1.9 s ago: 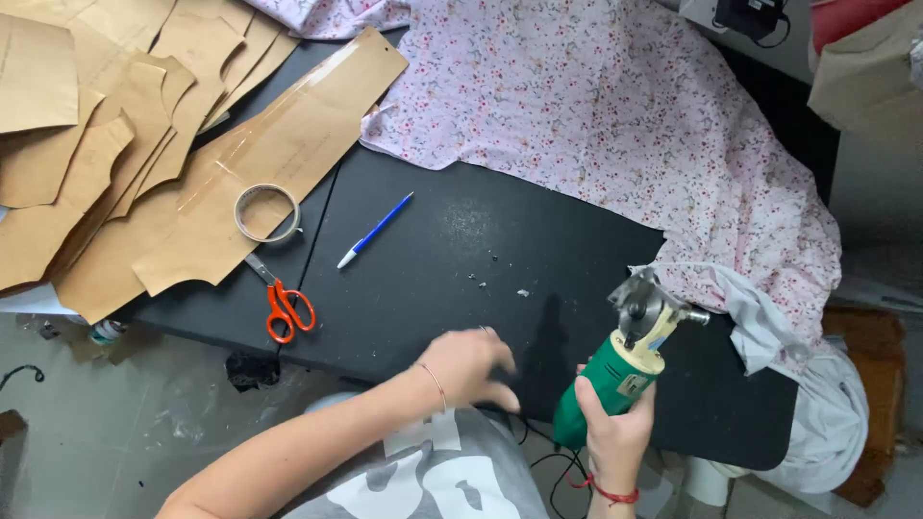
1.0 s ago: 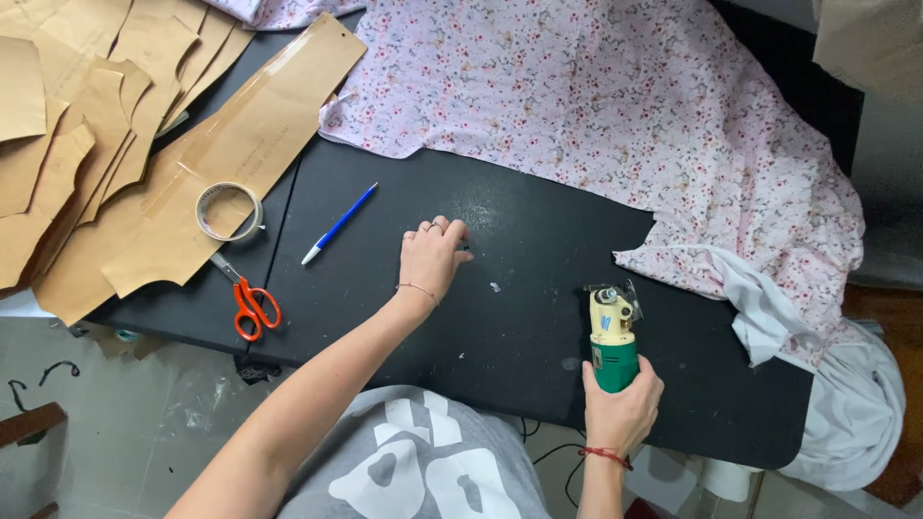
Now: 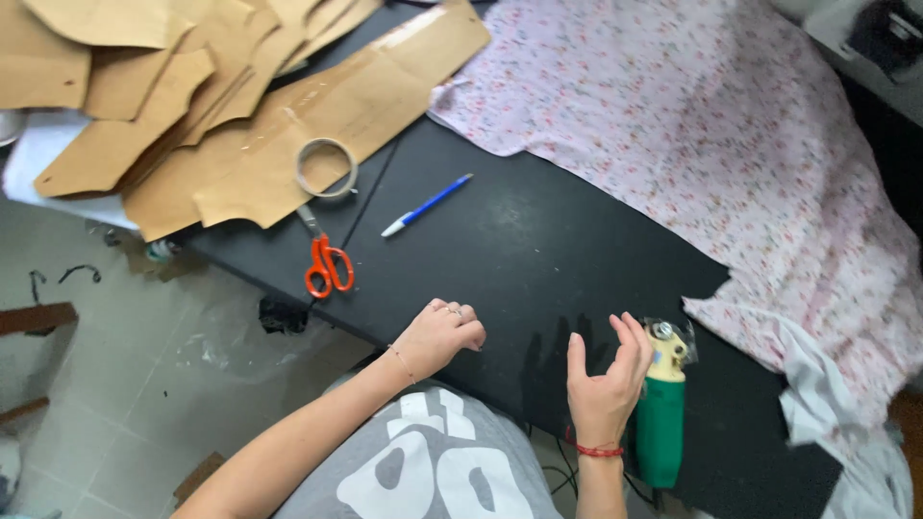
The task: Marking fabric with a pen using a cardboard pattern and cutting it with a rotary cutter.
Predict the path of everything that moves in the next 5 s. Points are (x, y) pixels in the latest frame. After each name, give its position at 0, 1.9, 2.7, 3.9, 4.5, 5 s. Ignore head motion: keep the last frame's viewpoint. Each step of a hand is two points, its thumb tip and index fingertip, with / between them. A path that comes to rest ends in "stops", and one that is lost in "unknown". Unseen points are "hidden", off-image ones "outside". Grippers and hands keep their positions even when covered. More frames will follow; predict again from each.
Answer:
long brown cardboard pattern: (339, 123) (358, 124) (348, 117) (637, 503) outside outside
left hand: (478, 336)/(473, 342) (377, 182)/(352, 123) (400, 188)/(353, 154) outside outside outside
right hand: (579, 337)/(612, 319) (657, 324)/(668, 319) (544, 329)/(549, 308) (600, 507)/(623, 488) outside outside

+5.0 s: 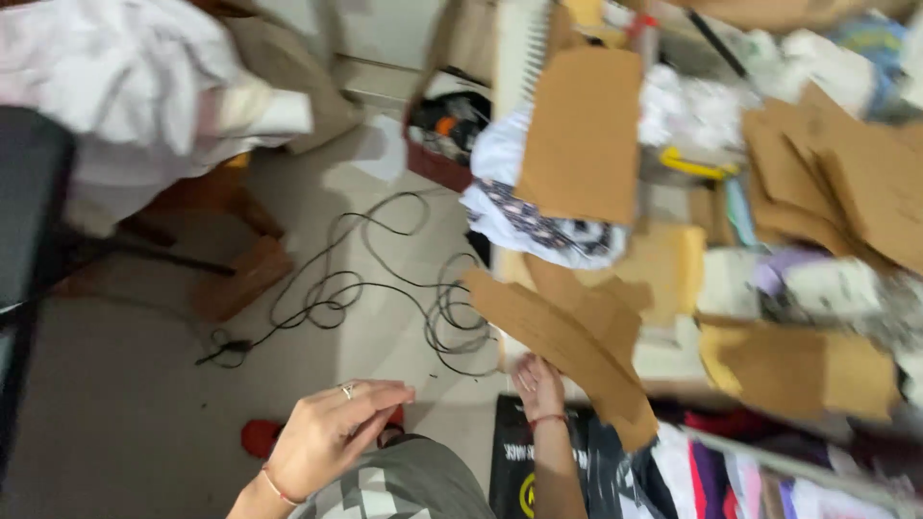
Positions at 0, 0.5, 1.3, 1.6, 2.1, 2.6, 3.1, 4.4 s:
left hand: (384, 408)/(407, 396) outside outside outside outside outside unknown
right hand: (539, 355)/(529, 354) (398, 289)/(390, 307) outside outside outside outside outside outside

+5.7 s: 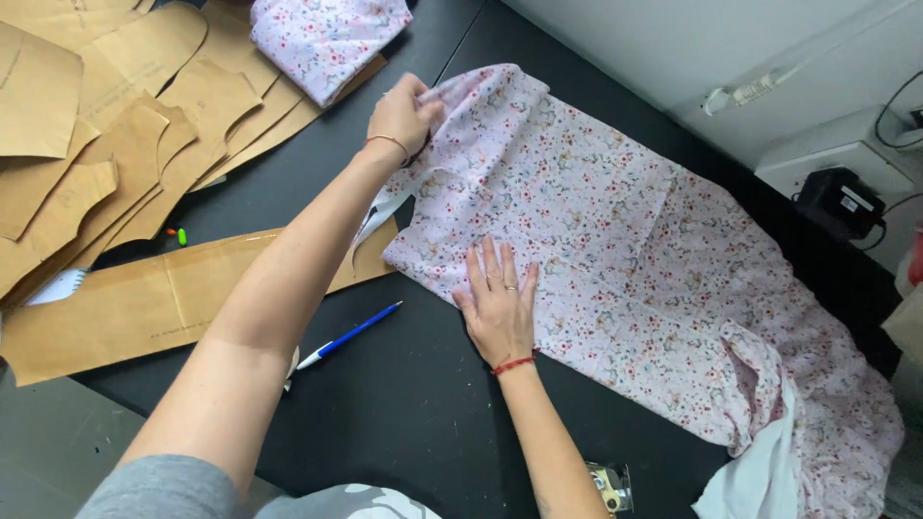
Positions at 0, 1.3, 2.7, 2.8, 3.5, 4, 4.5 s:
long brown cardboard pattern: (173, 296) (173, 296) (173, 296) (173, 296) (199, 304) (179, 153) (556, 374)
blue and white pen: (349, 334) (349, 334) (349, 334) (349, 334) (279, 410) (523, 450) (672, 444)
left hand: (432, 105)/(421, 104) (417, 250)/(401, 261) (472, 278)/(463, 225) (456, 298)/(452, 245) (257, 262)/(234, 238) (113, 194)/(99, 173) (559, 356)/(575, 333)
right hand: (455, 292)/(470, 249) (471, 286)/(484, 254) (605, 359)/(624, 337) (514, 366)/(515, 344) (325, 395)/(323, 383) (492, 401)/(483, 413) (637, 404)/(648, 424)

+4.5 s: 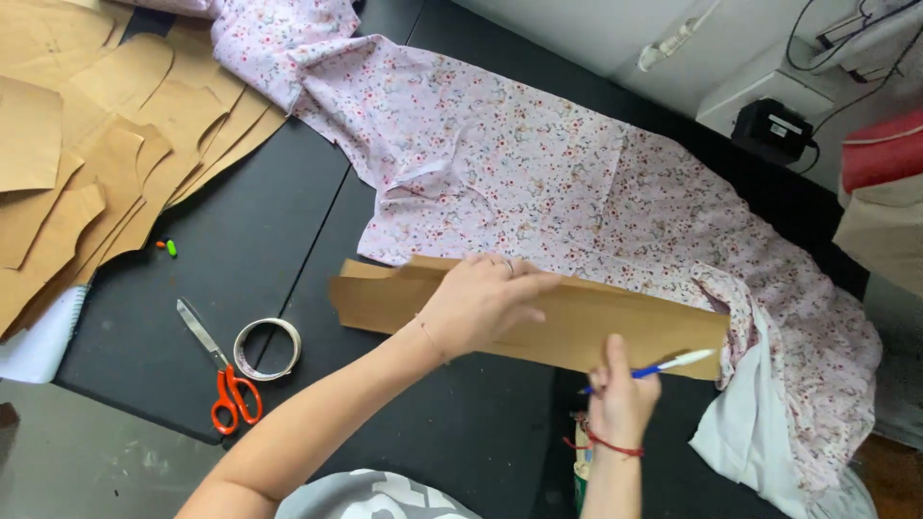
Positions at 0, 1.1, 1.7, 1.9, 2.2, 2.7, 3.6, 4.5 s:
long brown cardboard pattern: (531, 317) (526, 269) (533, 271) (530, 278) (527, 276) (532, 279) (525, 270) (525, 270)
blue and white pen: (649, 371) (660, 344) (703, 330) (691, 343) (692, 342) (690, 341) (450, 216) (402, 213)
left hand: (531, 300)/(543, 277) (439, 273)/(452, 258) (443, 278)/(464, 268) (447, 279)/(469, 268) (450, 282)/(466, 266) (453, 285)/(455, 251) (451, 281)/(449, 248) (446, 276)/(438, 254)
right hand: (615, 342)/(627, 359) (649, 322)/(669, 337) (675, 323)/(679, 330) (666, 342)/(669, 347) (663, 338)/(670, 343) (666, 340)/(672, 343) (462, 225)/(456, 218) (381, 230)/(381, 229)

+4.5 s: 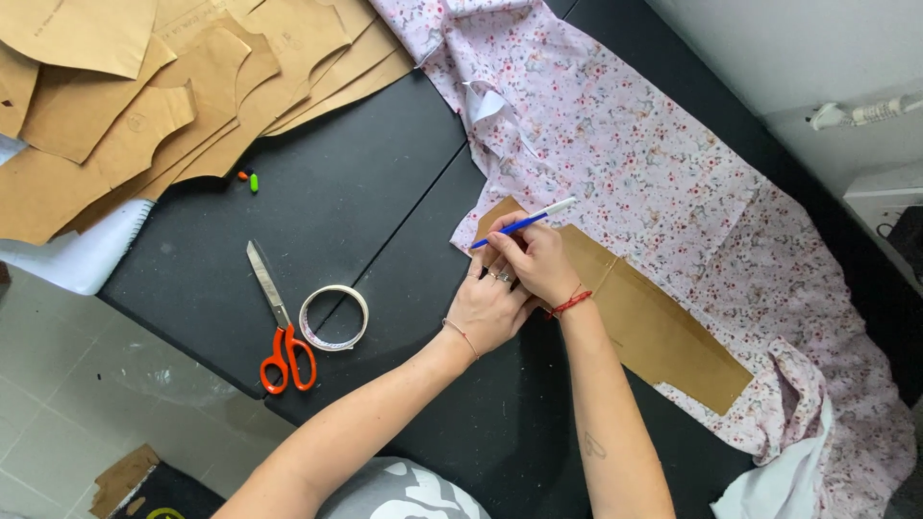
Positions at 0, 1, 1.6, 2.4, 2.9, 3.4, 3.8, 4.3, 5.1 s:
long brown cardboard pattern: (613, 303) (613, 303) (613, 303) (613, 303) (613, 303) (613, 303) (613, 303) (613, 303) (491, 396)
blue and white pen: (522, 223) (571, 231) (627, 245) (809, 430) (765, 445) (744, 434) (727, 406) (776, 480) hidden
left hand: (540, 298)/(539, 272) (540, 301)/(550, 266) (545, 304)/(560, 270) (572, 313)/(594, 298) (695, 390)/(716, 393) (685, 377)/(699, 375) (669, 377)/(693, 371) (630, 391)/(690, 358) (488, 457)/(522, 445)
right hand: (490, 233)/(489, 231) (545, 215)/(544, 209) (600, 232)/(599, 232) (785, 402)/(779, 400) (765, 425)/(767, 419) (721, 417)/(721, 413) (703, 394)/(697, 391) (745, 472)/(744, 473) outside

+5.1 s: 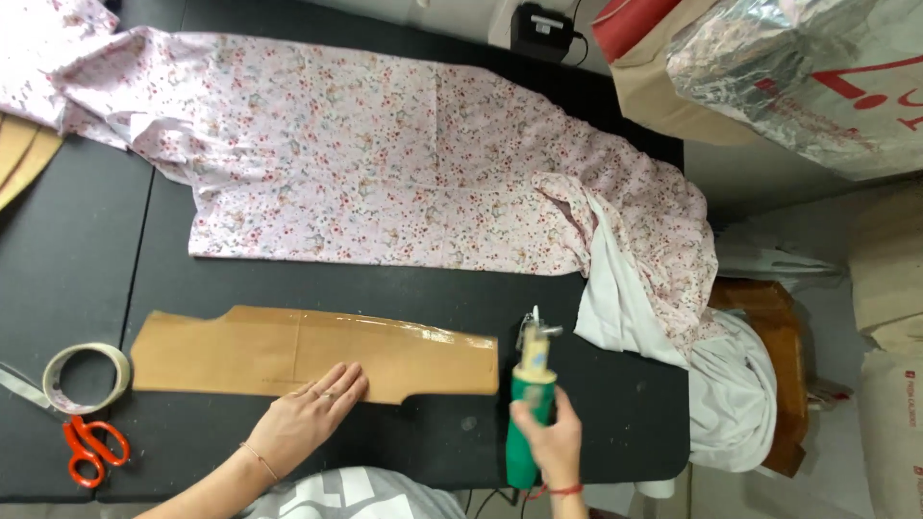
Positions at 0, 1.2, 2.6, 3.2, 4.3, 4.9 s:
green electric rotary cutter: (531, 396) (548, 276) (571, 203) (500, 181) (369, 160) (325, 139)
left hand: (340, 406)/(362, 377) (508, 279)/(516, 263) (481, 249)/(479, 234) (394, 227)/(392, 204) (352, 253)/(340, 219) (251, 229)/(254, 207)
right hand: (519, 403)/(534, 387) (508, 274)/(535, 283) (574, 238)/(561, 208) (510, 211)/(496, 181) (383, 191)/(374, 160) (351, 170)/(332, 146)

